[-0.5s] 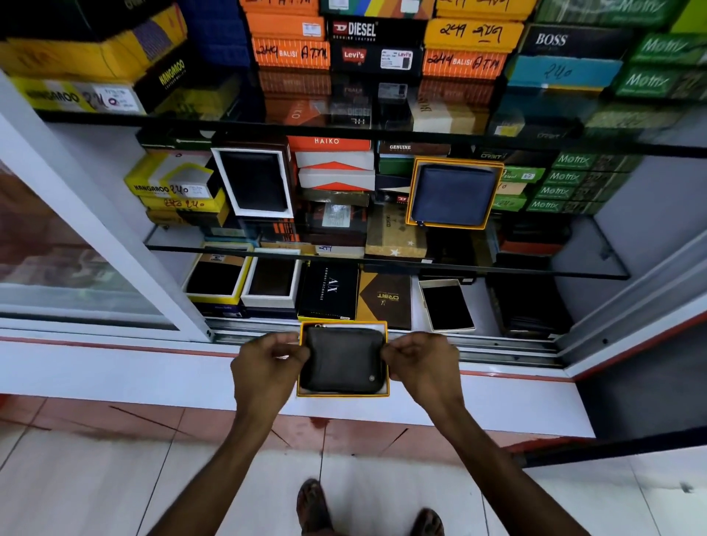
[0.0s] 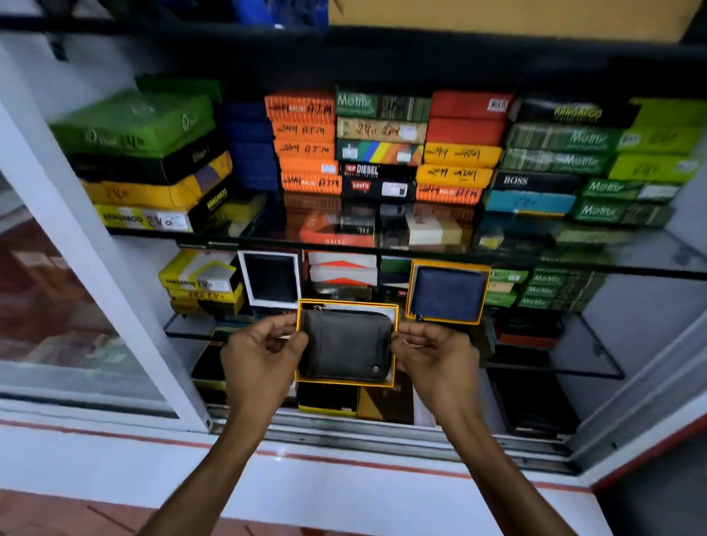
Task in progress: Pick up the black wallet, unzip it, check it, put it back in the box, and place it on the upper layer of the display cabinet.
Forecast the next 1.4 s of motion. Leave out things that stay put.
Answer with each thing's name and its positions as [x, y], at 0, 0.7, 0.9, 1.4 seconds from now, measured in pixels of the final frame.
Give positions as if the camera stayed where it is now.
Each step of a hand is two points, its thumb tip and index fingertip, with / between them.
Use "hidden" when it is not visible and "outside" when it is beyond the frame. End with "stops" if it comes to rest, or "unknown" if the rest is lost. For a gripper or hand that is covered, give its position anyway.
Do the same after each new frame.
yellow box with black zip wallet: [347, 344] [354, 286] stops
left hand: [299, 336]/[299, 317] [314, 283]/[320, 267] [315, 280]/[319, 262] [322, 275]/[320, 260]
right hand: [391, 340]/[393, 332] [392, 279]/[394, 275] [394, 278]/[393, 271] [395, 281]/[398, 271]

